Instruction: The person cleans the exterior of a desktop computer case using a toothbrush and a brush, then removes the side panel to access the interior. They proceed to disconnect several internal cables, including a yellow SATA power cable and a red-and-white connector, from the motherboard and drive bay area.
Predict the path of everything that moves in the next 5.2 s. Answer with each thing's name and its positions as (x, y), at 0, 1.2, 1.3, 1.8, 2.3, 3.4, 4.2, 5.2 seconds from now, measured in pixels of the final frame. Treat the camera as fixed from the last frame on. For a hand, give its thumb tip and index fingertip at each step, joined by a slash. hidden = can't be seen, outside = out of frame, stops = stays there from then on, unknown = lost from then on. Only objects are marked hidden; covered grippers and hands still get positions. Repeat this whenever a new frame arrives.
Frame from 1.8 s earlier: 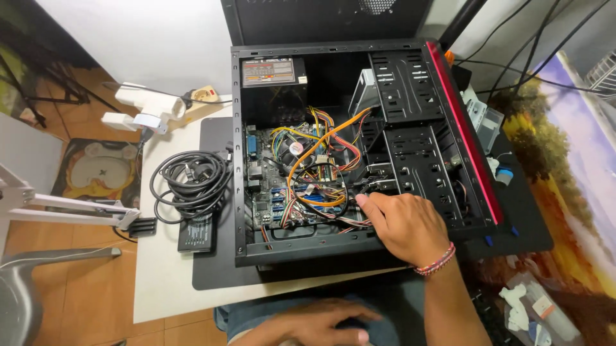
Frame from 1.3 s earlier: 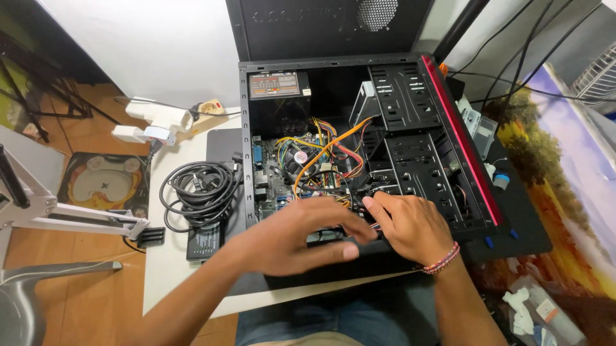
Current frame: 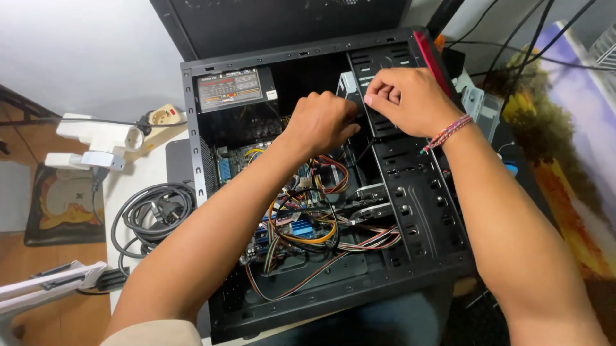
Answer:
orange SATA data cable: (272, 204) (284, 241) (286, 242) (282, 243) (268, 231) (291, 186) (281, 197) (282, 189)
left hand: (356, 131)/(347, 120) (358, 128)/(351, 117) (359, 128)/(352, 118) (357, 127)/(351, 119) (351, 129)/(342, 117) (315, 243)/(296, 236) (318, 235)/(317, 233) (312, 222)/(308, 225)
right hand: (369, 101)/(374, 97) (368, 111)/(372, 106) (369, 113)/(372, 107) (366, 111)/(371, 106) (365, 116)/(371, 111) (349, 124)/(357, 122) (343, 131)/(351, 128) (343, 130)/(347, 124)

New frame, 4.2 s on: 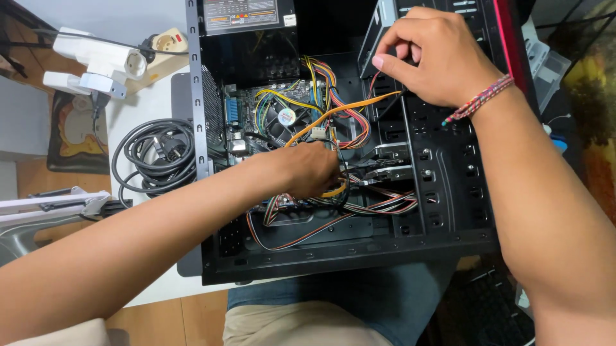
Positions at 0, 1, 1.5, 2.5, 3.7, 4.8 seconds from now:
orange SATA data cable: (296, 137) (302, 130) (299, 131) (286, 151) (295, 144) (323, 109)
left hand: (331, 183)/(330, 180) (325, 169)/(322, 171) (328, 168)/(321, 171) (346, 175)/(338, 180) (354, 177)/(342, 179) (342, 181)/(319, 164)
right hand: (378, 62)/(389, 59) (378, 61)/(385, 53) (376, 62)/(382, 53) (329, 118)/(333, 107) (329, 113)/(332, 103) (336, 94)/(336, 88)

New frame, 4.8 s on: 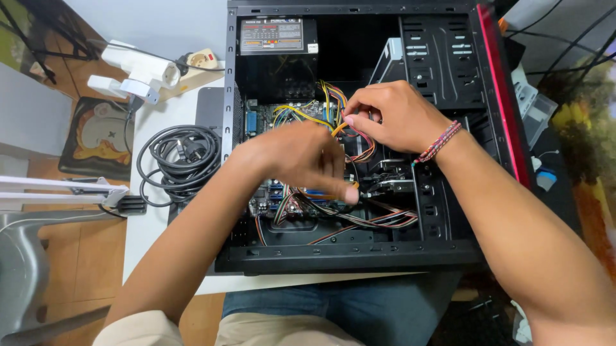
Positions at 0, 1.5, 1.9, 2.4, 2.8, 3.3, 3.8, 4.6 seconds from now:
orange SATA data cable: (337, 131) (387, 48) (303, 107) outside outside (331, 54) (365, 90) (459, 56)
left hand: (351, 194)/(330, 178) (388, 20)/(364, 38) (376, 45)/(378, 74) outside/(397, 30) (396, 41)/(393, 1) (415, 158)/(426, 144) (447, 154)/(473, 143) (563, 146)/(574, 141)
right hand: (349, 119)/(349, 114) (352, 151)/(349, 133) (336, 154)/(324, 149) (447, 12)/(424, 15) (461, 15)/(439, 18) (392, 71)/(375, 74) (538, 111)/(526, 85) (519, 178)/(543, 164)

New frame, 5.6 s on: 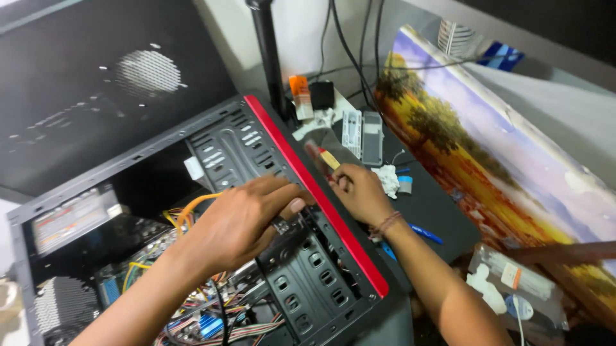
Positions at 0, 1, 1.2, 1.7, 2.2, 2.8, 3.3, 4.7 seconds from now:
orange SATA data cable: (190, 206) (129, 242) (137, 231) (121, 248) (168, 279) (171, 285) (178, 280) (173, 275)
red toothbrush: (325, 170) (158, 194) (169, 187) (188, 202) (186, 201) (194, 220) (192, 232) (191, 218)
left hand: (287, 210)/(304, 199) (199, 241)/(200, 236) (200, 245)/(200, 240) (194, 230)/(193, 223) (184, 230)/(188, 226) (183, 233)/(190, 230) (190, 233)/(195, 228) (184, 231)/(191, 230)
right hand: (331, 187)/(336, 182) (178, 160)/(206, 180) (191, 182)/(215, 170) (200, 203)/(226, 187) (210, 185)/(208, 181) (227, 202)/(223, 196) (225, 209)/(221, 203) (221, 210)/(220, 199)

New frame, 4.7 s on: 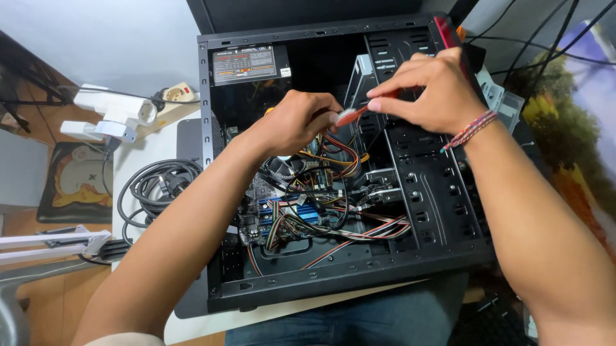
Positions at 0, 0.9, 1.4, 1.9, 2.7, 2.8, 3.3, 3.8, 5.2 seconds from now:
left hand: (334, 116)/(335, 120) (332, 114)/(337, 114) (331, 118)/(336, 119) (333, 119)/(339, 121) (328, 119)/(342, 111) (332, 121)/(343, 111) (334, 118)/(339, 112) (338, 114)/(339, 101) (336, 119)/(330, 108)
right hand: (374, 113)/(377, 102) (377, 105)/(379, 90) (373, 116)/(378, 104) (378, 110)/(388, 99) (383, 102)/(391, 95) (373, 110)/(385, 101) (378, 106)/(391, 98) (380, 101)/(395, 87) (369, 109)/(382, 97)

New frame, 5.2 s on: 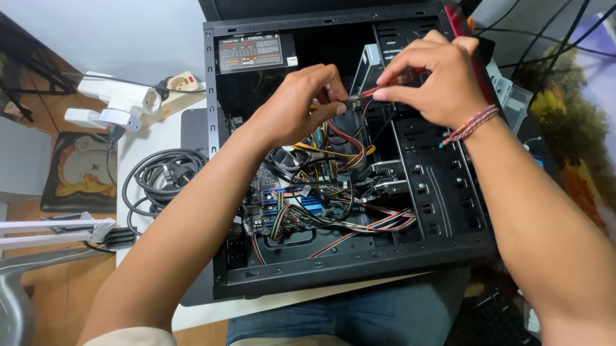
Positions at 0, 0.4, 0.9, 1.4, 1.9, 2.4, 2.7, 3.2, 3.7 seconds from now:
red toothbrush: (390, 86) (403, 67) (396, 84) (395, 88) (396, 83) (400, 80) (399, 83) (397, 74) (394, 76)
left hand: (342, 109)/(336, 99) (344, 99)/(338, 93) (343, 102)/(333, 99) (344, 102)/(335, 98) (342, 97)/(344, 90) (343, 97)/(347, 91) (342, 99)/(345, 93) (341, 99)/(348, 87) (343, 102)/(331, 91)
right hand: (376, 100)/(389, 88) (396, 72)/(407, 63) (385, 88)/(391, 84) (386, 91)/(391, 85) (392, 87)/(397, 77) (396, 81)/(402, 70) (394, 85)/(404, 75) (395, 88)/(405, 75) (393, 90)/(406, 73)

